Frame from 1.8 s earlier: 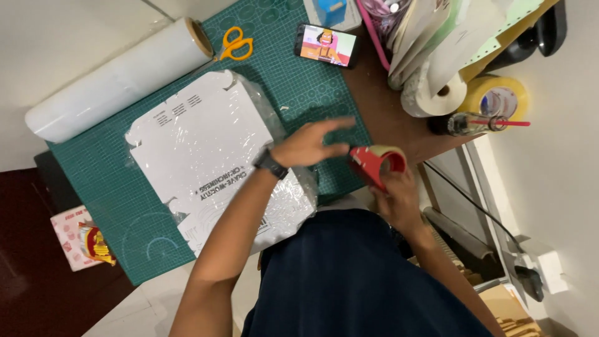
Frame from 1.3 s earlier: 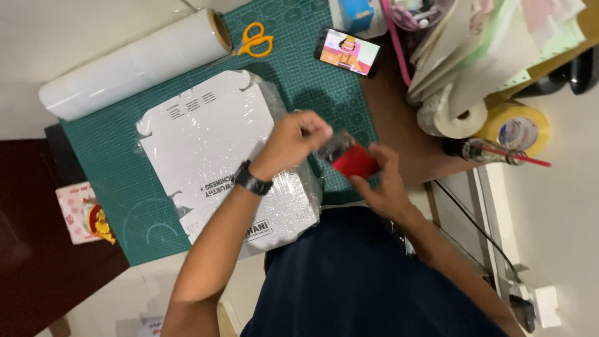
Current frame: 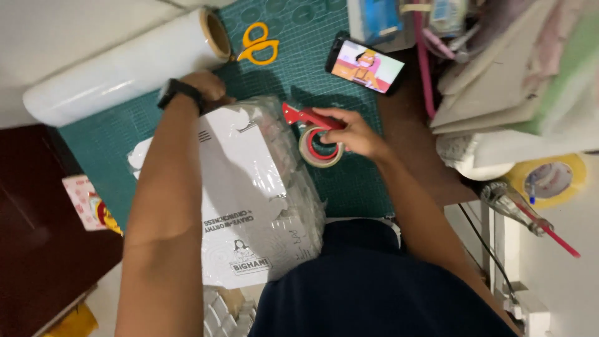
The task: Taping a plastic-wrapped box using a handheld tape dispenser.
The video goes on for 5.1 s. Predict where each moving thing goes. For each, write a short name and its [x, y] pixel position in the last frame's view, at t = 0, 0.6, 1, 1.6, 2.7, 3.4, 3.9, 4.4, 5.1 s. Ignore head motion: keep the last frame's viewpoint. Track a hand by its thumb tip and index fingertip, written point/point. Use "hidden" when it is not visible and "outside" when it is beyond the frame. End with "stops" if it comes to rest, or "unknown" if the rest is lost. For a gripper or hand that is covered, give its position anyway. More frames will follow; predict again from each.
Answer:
red handheld tape dispenser: [316, 131] [366, 222] [351, 255] [348, 301] [371, 310] [384, 297] [381, 170] [340, 117] [339, 127]
left hand: [236, 102]/[218, 98] [225, 97]/[220, 112] [209, 94]/[207, 107] [236, 138]/[231, 122] [346, 279]/[342, 273] [323, 244]/[356, 262] [289, 65]/[293, 81] [249, 55]/[241, 62] [243, 91]/[233, 94]
right hand: [318, 138]/[310, 110] [370, 223]/[363, 193] [351, 257]/[350, 230] [344, 305]/[344, 279] [371, 319]/[369, 299] [385, 299]/[383, 288] [375, 195]/[387, 161] [341, 131]/[335, 104] [336, 141]/[331, 115]

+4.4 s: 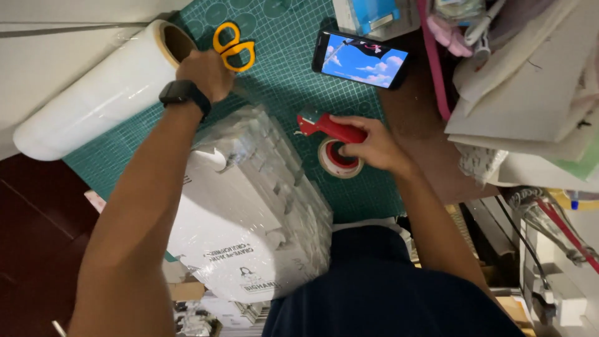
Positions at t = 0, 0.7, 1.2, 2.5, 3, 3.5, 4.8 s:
red handheld tape dispenser: [335, 140] [333, 153] [335, 169] [368, 267] [367, 258] [406, 292] [321, 167]
left hand: [227, 70]/[220, 79] [230, 105]/[221, 109] [192, 105]/[202, 126] [392, 256]/[390, 241] [355, 234]/[353, 221] [383, 272]/[384, 263] [195, 136]/[187, 123]
right hand: [339, 151]/[330, 117] [334, 164]/[326, 131] [337, 183]/[331, 151] [364, 265]/[357, 247] [347, 265]/[341, 236] [415, 314]/[407, 288] [328, 174]/[304, 145]

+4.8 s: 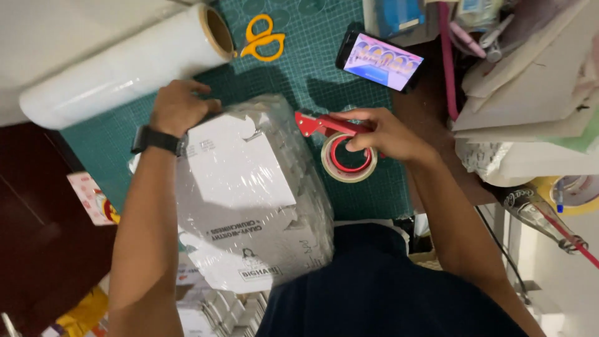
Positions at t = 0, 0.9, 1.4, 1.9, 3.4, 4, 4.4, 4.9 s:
red handheld tape dispenser: [343, 140] [370, 261] [374, 297] [351, 286] [379, 230] [335, 160] [343, 214] [374, 293]
left hand: [220, 105]/[211, 94] [356, 229]/[346, 209] [366, 258]/[338, 253] [365, 262]/[354, 236] [262, 139]/[270, 136] [217, 105]/[223, 89] [208, 101]/[216, 91] [355, 270]/[343, 241]
right hand: [350, 146]/[327, 120] [374, 263]/[360, 234] [375, 307]/[360, 280] [337, 287]/[328, 267] [391, 254]/[384, 227] [339, 163]/[324, 134] [348, 219]/[333, 184] [379, 296]/[363, 264]

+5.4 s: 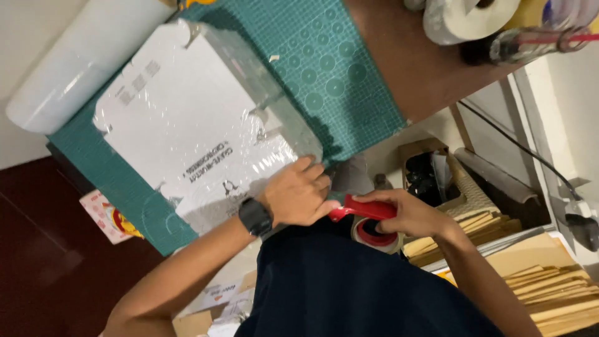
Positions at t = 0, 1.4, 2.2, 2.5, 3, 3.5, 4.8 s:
red handheld tape dispenser: [371, 220] [390, 177] [372, 108] stops
plastic-wrapped white box: [206, 131] [199, 149] [228, 134] [217, 147] [213, 173] [223, 174] [223, 174]
left hand: [340, 205]/[322, 191] [294, 252]/[273, 231] [99, 78]/[126, 97] [102, 92]/[130, 110] [179, 251]/[207, 254] [168, 292]/[155, 282] [289, 238]/[292, 221]
right hand: [379, 230]/[354, 203] [390, 185]/[386, 158] [303, 190]/[313, 143] [299, 168]/[298, 144] [161, 83]/[181, 89] [194, 68]/[175, 51] [298, 150]/[296, 151]

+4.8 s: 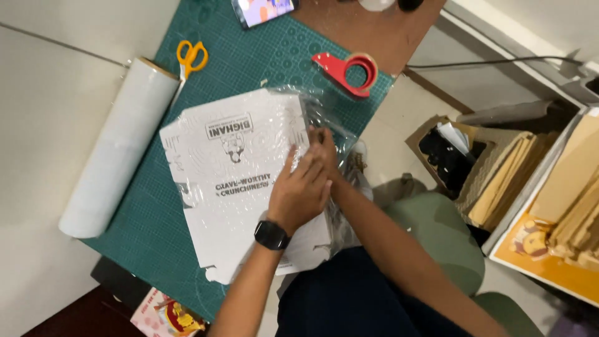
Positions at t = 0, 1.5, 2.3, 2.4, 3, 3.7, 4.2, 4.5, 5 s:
left hand: [335, 179]/[330, 164] [341, 174]/[323, 172] [338, 157]/[317, 156] [341, 159]/[324, 144] [344, 157]/[311, 151] [338, 156]/[317, 144] [336, 150]/[327, 144] [337, 150]/[329, 144] [341, 138]/[334, 128]
right hand: [308, 127]/[308, 136] [317, 118]/[312, 109] [378, 204]/[366, 187] [374, 240]/[364, 206] [333, 209]/[334, 203] [338, 214]/[338, 195] [356, 177]/[355, 181] [354, 191]/[350, 186] [342, 213]/[336, 190]

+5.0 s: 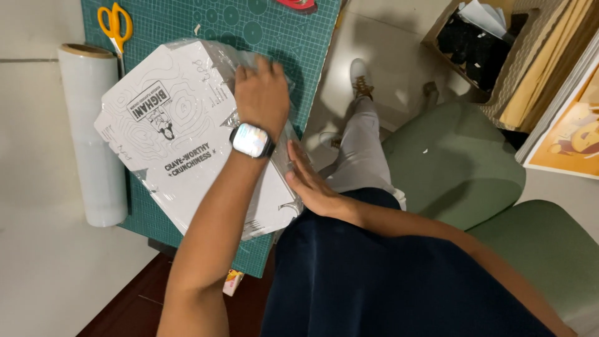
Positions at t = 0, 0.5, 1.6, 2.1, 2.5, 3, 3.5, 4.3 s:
red handheld tape dispenser: [296, 4] [296, 4] outside outside outside outside [265, 41] [337, 155]
left hand: [279, 79]/[271, 68] [286, 53]/[288, 58] [220, 7]/outside outside outside outside [188, 61]/[180, 63] [195, 120]/[187, 93]
right hand: [288, 171]/[291, 143] [284, 177]/[289, 144] [280, 2]/outside outside outside outside [265, 32]/[254, 22] [346, 159]/[335, 133]

